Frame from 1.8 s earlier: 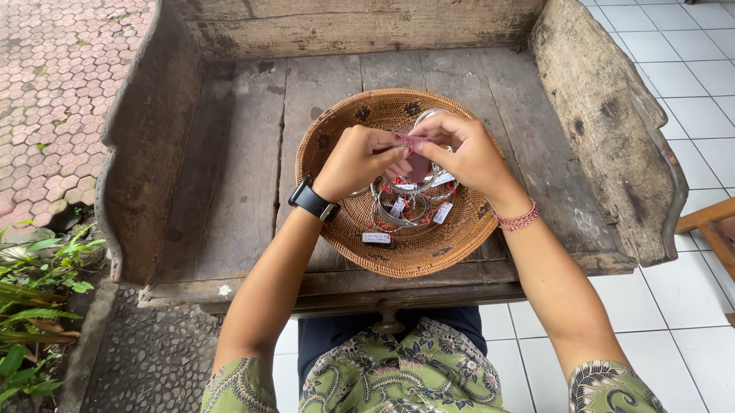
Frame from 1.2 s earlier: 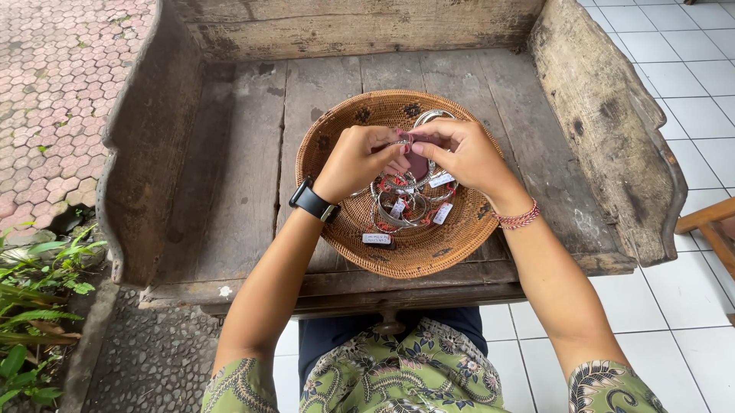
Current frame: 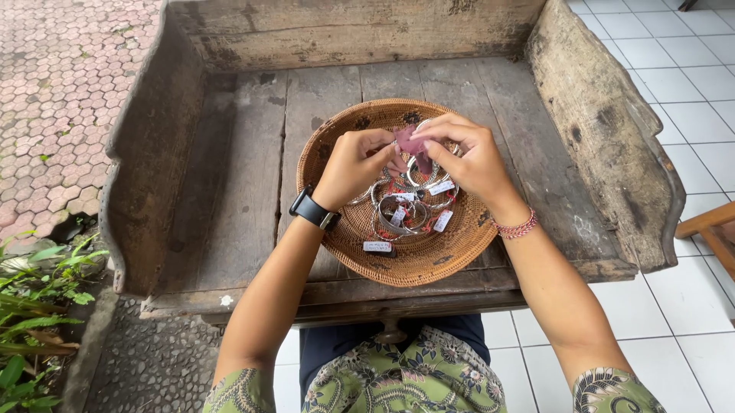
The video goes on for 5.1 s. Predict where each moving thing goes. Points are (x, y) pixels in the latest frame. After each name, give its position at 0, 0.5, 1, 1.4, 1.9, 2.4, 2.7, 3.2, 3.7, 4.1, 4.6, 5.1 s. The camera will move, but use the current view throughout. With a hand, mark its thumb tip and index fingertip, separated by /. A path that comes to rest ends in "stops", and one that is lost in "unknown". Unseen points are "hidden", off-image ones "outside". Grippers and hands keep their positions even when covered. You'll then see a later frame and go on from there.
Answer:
maroon polishing cloth: (415, 146) (417, 161) (419, 161) (424, 162) (425, 163) (426, 159) (440, 137) (438, 135) (424, 150) stops
braided silver cuff bracelet: (400, 148) (404, 148) (406, 149) (411, 165) (412, 165) (416, 167) (415, 153) (408, 144) (401, 146) stops
left hand: (400, 148)/(405, 149) (404, 149)/(410, 148) (406, 150)/(412, 152) (413, 168)/(420, 165) (410, 163)/(417, 163) (407, 155)/(416, 155) (398, 142)/(406, 141) (386, 132)/(396, 133) (385, 131)/(392, 137) (379, 127)/(388, 133) stops
right hand: (423, 143)/(414, 138) (412, 150)/(412, 138) (416, 143)/(414, 138) (415, 146)/(417, 148) (421, 141)/(423, 144) (414, 140)/(417, 146) (440, 104)/(434, 110) (458, 115)/(445, 115) (419, 142)/(424, 129) (417, 142)/(420, 122) (418, 136)/(421, 122) (424, 132)/(424, 127)

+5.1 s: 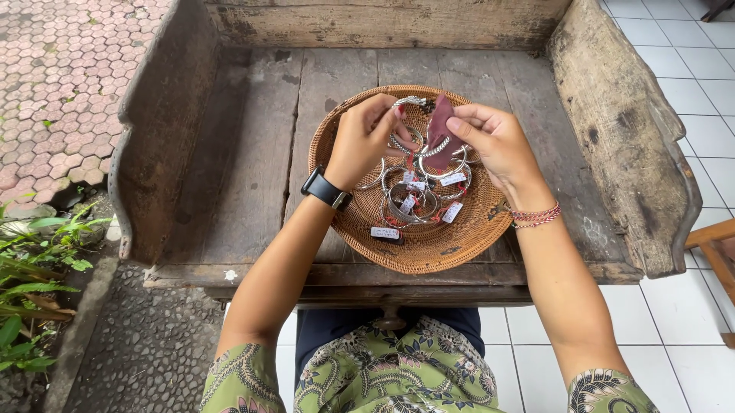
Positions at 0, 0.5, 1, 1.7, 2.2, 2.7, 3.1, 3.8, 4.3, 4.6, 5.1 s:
maroon polishing cloth: (442, 133) (440, 137) (442, 140) (462, 130) (452, 133) (447, 130) (442, 133) (449, 134) (432, 149) (436, 144) (450, 135)
braided silver cuff bracelet: (419, 127) (419, 126) (418, 128) (436, 132) (423, 123) (425, 116) (424, 114) (421, 130) (424, 117) (422, 118) (427, 139)
left hand: (400, 109)/(408, 117) (401, 109)/(409, 116) (402, 110)/(409, 118) (417, 131)/(418, 139) (406, 117)/(409, 135) (410, 116)/(412, 131) (406, 111)/(413, 127) (403, 116)/(410, 131) (402, 110)/(411, 124) (402, 110)/(413, 122) (409, 127)/(415, 141)
right hand: (444, 119)/(444, 115) (439, 122)/(440, 114) (437, 129)/(436, 121) (455, 100)/(450, 118) (443, 118)/(446, 106) (438, 122)/(446, 115) (437, 123)/(442, 126) (443, 114)/(444, 125) (431, 140)/(437, 139) (438, 126)/(442, 130) (448, 114)/(450, 119)

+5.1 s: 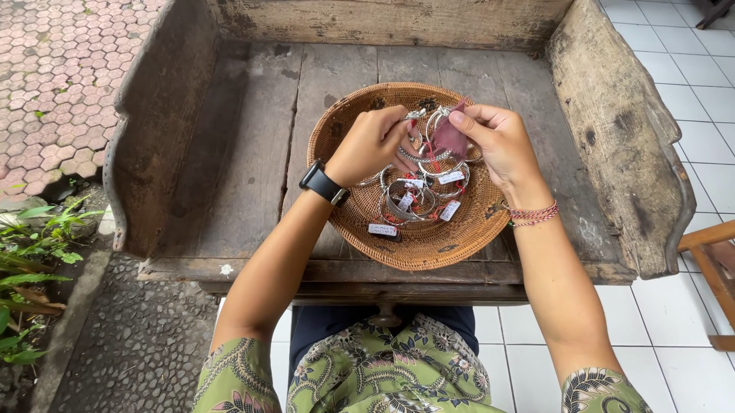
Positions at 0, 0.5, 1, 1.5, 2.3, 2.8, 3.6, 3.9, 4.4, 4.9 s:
maroon polishing cloth: (450, 133) (431, 146) (443, 142) (447, 137) (511, 113) (456, 147) (445, 159) (439, 173) (432, 165) (460, 141)
braided silver cuff bracelet: (427, 137) (421, 110) (423, 116) (426, 128) (413, 123) (427, 118) (428, 117) (431, 127) (425, 127) (408, 92)
left hand: (410, 124)/(415, 138) (395, 99)/(405, 111) (404, 106)/(411, 123) (413, 122)/(412, 131) (407, 119)/(411, 124) (406, 107)/(411, 95) (422, 156)/(422, 109) (425, 160)/(429, 113) (411, 141)/(405, 149) (398, 111)/(414, 115)
right hand: (449, 112)/(450, 118) (432, 126)/(438, 128) (447, 115)/(447, 121) (445, 116)/(448, 114) (533, 79)/(521, 76) (462, 111)/(452, 121) (438, 121)/(440, 133) (418, 152)/(424, 157) (426, 142)/(418, 134) (456, 114)/(448, 110)

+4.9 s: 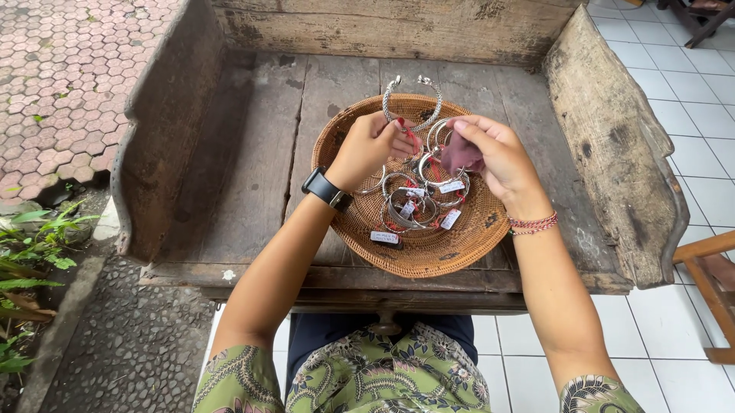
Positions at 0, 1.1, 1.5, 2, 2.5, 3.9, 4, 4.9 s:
maroon polishing cloth: (461, 153) (449, 125) (446, 130) (461, 131) (441, 137) (457, 129) (456, 129) (453, 138)
braided silver cuff bracelet: (411, 104) (428, 118) (426, 127) (439, 135) (436, 119) (429, 118) (428, 118) (429, 128)
left hand: (401, 122)/(416, 127) (414, 136)/(430, 139) (427, 152)/(426, 152) (426, 153)/(426, 176) (428, 143)/(423, 170) (421, 142)/(428, 144) (421, 146)/(425, 146) (419, 151)/(420, 161)
right hand: (457, 126)/(450, 122) (466, 128)/(471, 111) (452, 124)/(458, 119) (473, 109)/(472, 114) (436, 143)/(439, 138) (456, 121)/(456, 118) (455, 122)/(455, 121) (447, 123)/(450, 122)

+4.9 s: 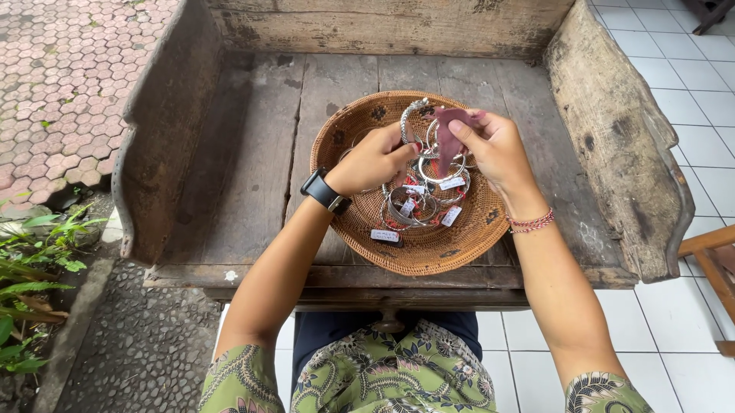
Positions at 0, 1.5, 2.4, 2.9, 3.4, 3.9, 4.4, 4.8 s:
right hand: (444, 119)/(447, 118) (458, 113)/(456, 129) (455, 119)/(452, 136) stops

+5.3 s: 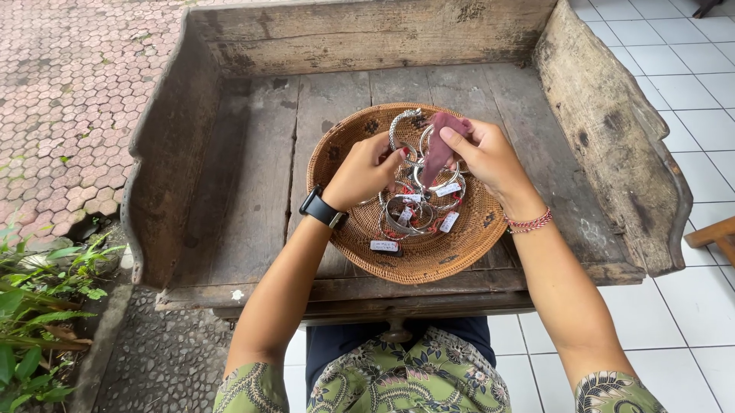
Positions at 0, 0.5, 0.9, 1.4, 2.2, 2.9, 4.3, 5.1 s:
left hand: (404, 153)/(405, 161) (403, 155)/(406, 163) (410, 158)/(407, 166) (407, 158)/(403, 163) (398, 152)/(393, 154) stops

